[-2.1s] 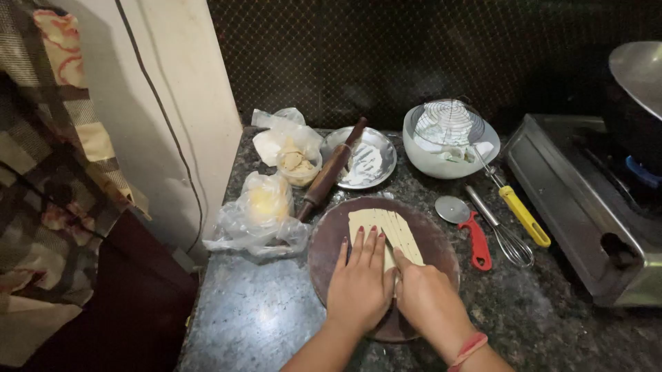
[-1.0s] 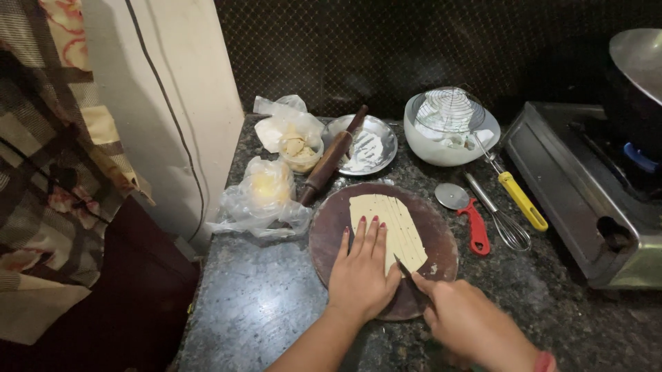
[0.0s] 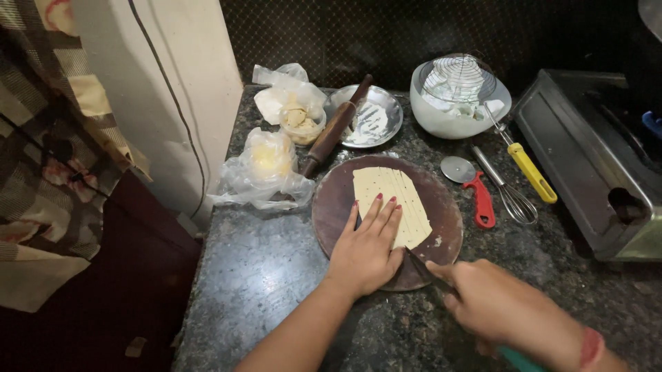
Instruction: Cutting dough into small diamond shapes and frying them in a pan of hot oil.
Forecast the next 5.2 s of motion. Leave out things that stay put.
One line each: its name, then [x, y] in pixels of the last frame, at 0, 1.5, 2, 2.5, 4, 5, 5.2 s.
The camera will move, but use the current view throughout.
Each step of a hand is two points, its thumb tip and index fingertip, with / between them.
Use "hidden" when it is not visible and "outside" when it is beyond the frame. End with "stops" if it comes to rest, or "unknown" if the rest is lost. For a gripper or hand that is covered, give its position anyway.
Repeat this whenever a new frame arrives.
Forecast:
knife with teal handle: [434, 279] [394, 209] [398, 209] [402, 238] [448, 254] [391, 212] [390, 213]
left hand: [400, 249]/[396, 207] [382, 206]/[368, 176] [380, 206]/[369, 177] [379, 207]/[368, 179] [382, 216]/[367, 186] [376, 199]/[364, 171] [375, 200]/[364, 173]
right hand: [453, 299]/[429, 264] [389, 207]/[388, 183] [403, 211]/[396, 196] [404, 244]/[395, 216] [450, 269]/[431, 231] [390, 208]/[384, 184] [389, 207]/[382, 184]

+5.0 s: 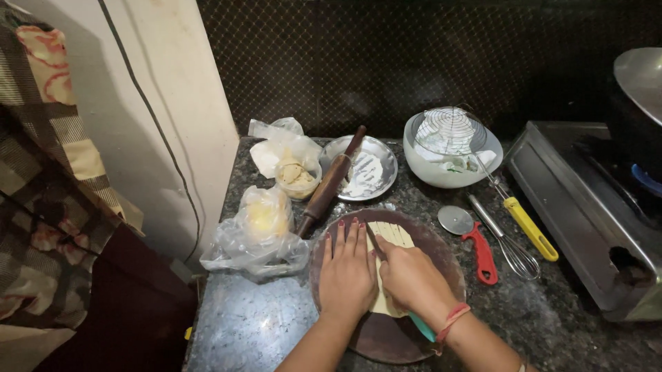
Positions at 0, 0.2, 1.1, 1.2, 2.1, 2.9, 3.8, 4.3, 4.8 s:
knife with teal handle: [388, 267] [387, 269] [393, 297] [394, 301] [400, 315] [401, 282] [385, 267] [389, 298] [390, 306]
left hand: [372, 253]/[359, 224] [371, 254]/[359, 226] [369, 254]/[359, 227] [370, 254]/[359, 227] [371, 259]/[358, 231] [363, 258]/[353, 232] [365, 251]/[354, 225] [363, 250]/[353, 225] [369, 264]/[353, 237]
right hand: [387, 263]/[379, 237] [386, 263]/[378, 237] [399, 320]/[394, 281] [406, 328]/[395, 285] [413, 360]/[404, 308] [392, 277]/[387, 245] [380, 260]/[371, 232] [391, 311]/[380, 276] [402, 340]/[394, 294]

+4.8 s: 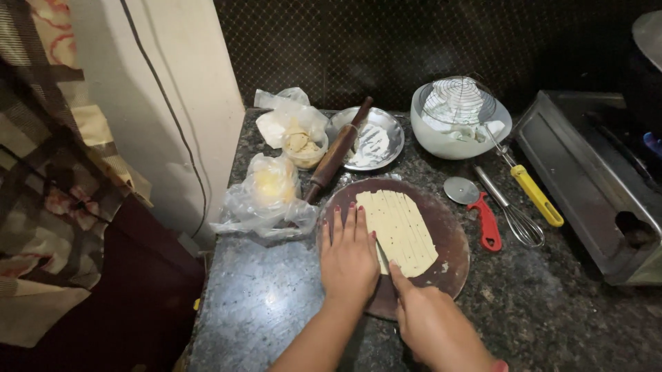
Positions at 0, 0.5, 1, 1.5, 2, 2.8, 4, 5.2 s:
knife with teal handle: [392, 273] [408, 307] [403, 258] [381, 241] [381, 253] [386, 273] [466, 222] [469, 222]
round dark rolling board: [392, 248] [392, 248] [392, 248] [392, 248] [392, 248] [392, 248] [392, 248] [413, 248]
rolled dough sheet: [395, 232] [395, 232] [395, 232] [395, 232] [395, 232] [395, 232] [395, 232] [416, 236]
left hand: [372, 233]/[357, 207] [372, 235]/[357, 209] [361, 233]/[353, 209] [359, 225]/[352, 202] [359, 229]/[351, 203] [368, 237]/[358, 211] [377, 237]/[361, 209] [368, 219]/[353, 196]
right hand: [402, 304]/[396, 262] [431, 340]/[409, 293] [396, 256]/[386, 223] [380, 236]/[373, 208] [386, 263]/[377, 232] [397, 309]/[391, 266] [465, 211]/[455, 210] [466, 221]/[459, 220]

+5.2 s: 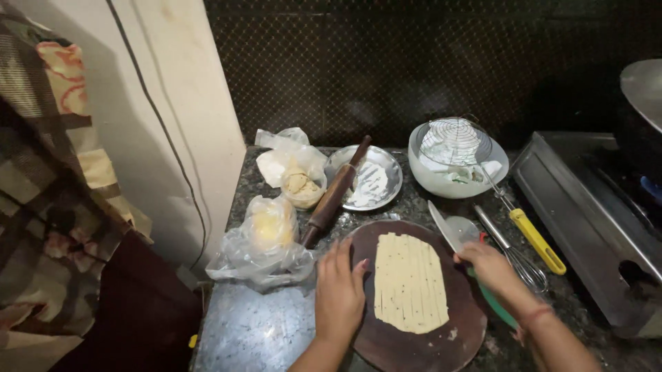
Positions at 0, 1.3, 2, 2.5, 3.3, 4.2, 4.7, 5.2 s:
knife with teal handle: [465, 260] [438, 275] [432, 264] [430, 267] [431, 275] [422, 277] [409, 264] [416, 283]
round dark rolling board: [408, 297] [387, 288] stops
rolled dough sheet: [410, 282] [393, 272] stops
left hand: [362, 262]/[346, 238] [427, 283]/[384, 238] [414, 266]/[392, 233] [417, 268]/[392, 232] [421, 272]/[394, 236] [400, 266]/[375, 236] [395, 263]/[376, 234] [394, 264]/[375, 235]
right hand: [462, 259]/[456, 258] [443, 284]/[437, 250] [431, 272]/[424, 252] [440, 292]/[428, 261] [441, 306]/[434, 271] [427, 291]/[419, 256] [416, 280]/[406, 252] [430, 318]/[419, 278]

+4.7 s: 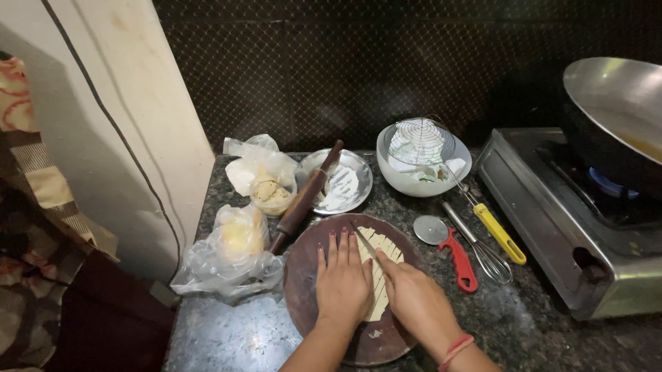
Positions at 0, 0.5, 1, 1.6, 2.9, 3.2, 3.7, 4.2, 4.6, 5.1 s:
knife with teal handle: [381, 260] [389, 279] [394, 287] [398, 282] [384, 297] [399, 314] [371, 286] [358, 279] [374, 304] [389, 324]
left hand: [368, 261]/[348, 233] [368, 262]/[348, 234] [389, 285]/[363, 252] [369, 275]/[345, 246] [377, 295]/[351, 262] [378, 297]/[353, 263] [350, 278]/[332, 252] [350, 279]/[332, 253] [352, 280]/[332, 252] [343, 281]/[328, 257]
right hand: [388, 276]/[378, 249] [404, 312]/[392, 274] [413, 328]/[404, 287] [411, 304]/[400, 267] [402, 337]/[392, 296] [421, 369]/[409, 320] [382, 312]/[373, 274] [369, 304]/[361, 271] [387, 353]/[383, 302] outside/[403, 327]

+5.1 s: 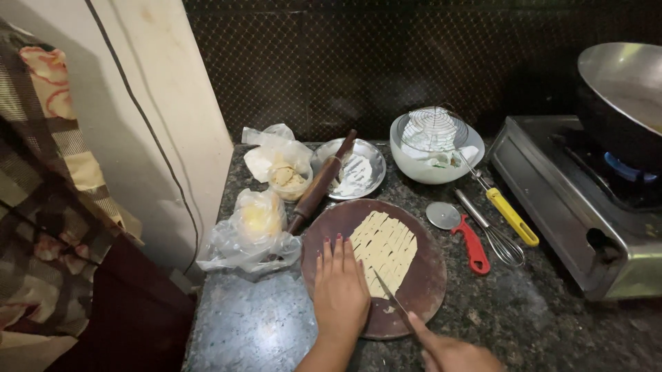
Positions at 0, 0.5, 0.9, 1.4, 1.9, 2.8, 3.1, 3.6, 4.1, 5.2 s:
knife with teal handle: [401, 308] [366, 277] [362, 271] [375, 292] [365, 285] [355, 281] [358, 286] [356, 279] [386, 304] [432, 269]
left hand: [359, 262]/[345, 240] [347, 265]/[337, 245] [353, 264]/[338, 245] [347, 264]/[338, 244] [336, 273]/[328, 254] [338, 272]/[328, 252] [339, 274]/[329, 254] [351, 283]/[327, 250] [343, 274]/[327, 249] [335, 249]/[326, 239]
right hand: [426, 355]/[415, 311] [375, 302]/[368, 267] [370, 289]/[366, 265] [390, 335]/[385, 290] [377, 319]/[372, 278] [368, 315]/[363, 278] [375, 330]/[367, 286] [370, 322]/[366, 280] [407, 357]/[401, 318] [437, 277]/[430, 254]

